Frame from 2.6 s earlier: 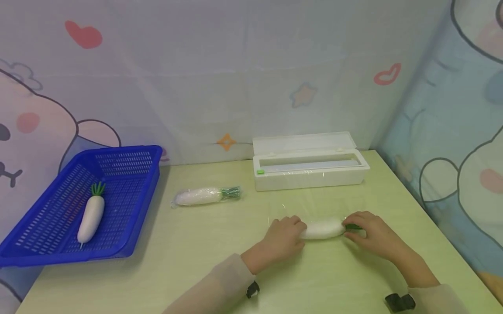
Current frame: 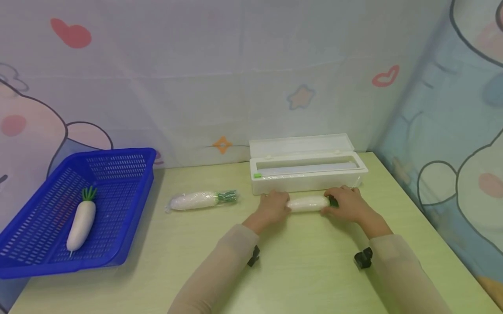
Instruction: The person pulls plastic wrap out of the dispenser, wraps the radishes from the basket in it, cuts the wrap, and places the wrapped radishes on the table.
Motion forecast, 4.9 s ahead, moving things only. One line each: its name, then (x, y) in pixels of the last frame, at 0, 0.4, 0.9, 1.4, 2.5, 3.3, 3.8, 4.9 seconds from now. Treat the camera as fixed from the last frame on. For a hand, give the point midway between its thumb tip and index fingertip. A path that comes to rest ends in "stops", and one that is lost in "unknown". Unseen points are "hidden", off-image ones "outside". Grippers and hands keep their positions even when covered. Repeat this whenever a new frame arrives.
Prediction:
left hand: (285, 204) (284, 198) (283, 199) (281, 197) (260, 173) (259, 175) (259, 175) (262, 178)
right hand: (317, 200) (316, 195) (314, 196) (306, 189) (254, 174) (267, 175) (332, 168) (353, 168)

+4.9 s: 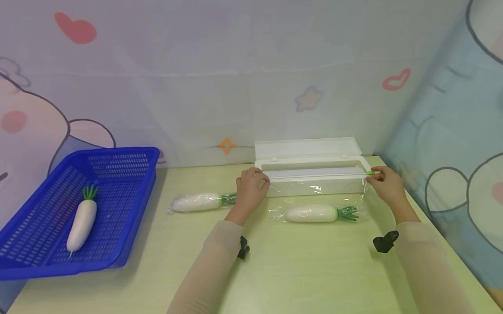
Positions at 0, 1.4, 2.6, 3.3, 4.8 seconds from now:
white radish with green leaves: (316, 214) (316, 214) (316, 214) (316, 214) (328, 226)
clear plastic wrap sheet: (317, 201) (326, 218) (326, 239) (326, 237) (323, 226)
left hand: (267, 181) (272, 204) (269, 246) (270, 236) (278, 219)
right hand: (360, 172) (372, 195) (375, 242) (381, 233) (356, 223)

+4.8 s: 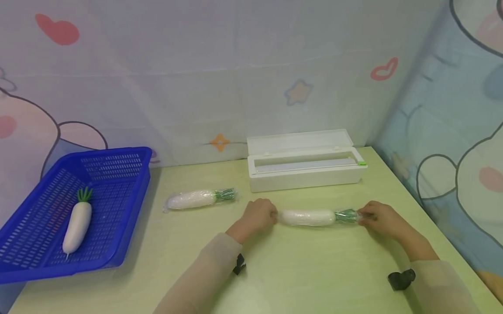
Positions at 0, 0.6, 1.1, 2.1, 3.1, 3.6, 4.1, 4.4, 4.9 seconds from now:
white radish with green leaves: (313, 217) (310, 211) (298, 215) (258, 228) (190, 220) stops
clear plastic wrap sheet: (316, 218) (313, 211) (302, 217) (260, 232) (190, 222) (189, 220) stops
left hand: (273, 213) (268, 206) (255, 193) (232, 190) (165, 215) (165, 216) (163, 212) (184, 195) unknown
right hand: (349, 214) (354, 211) (347, 236) (291, 257) (238, 201) (236, 201) (242, 200) (263, 188) unknown

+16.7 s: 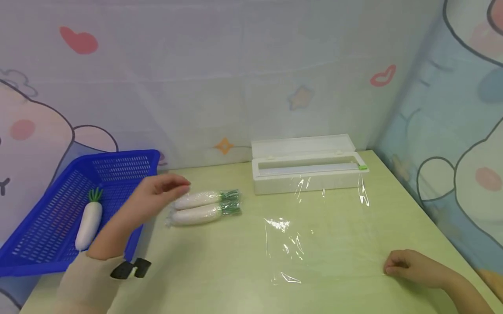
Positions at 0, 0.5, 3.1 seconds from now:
left hand: (193, 187) (107, 159) unknown

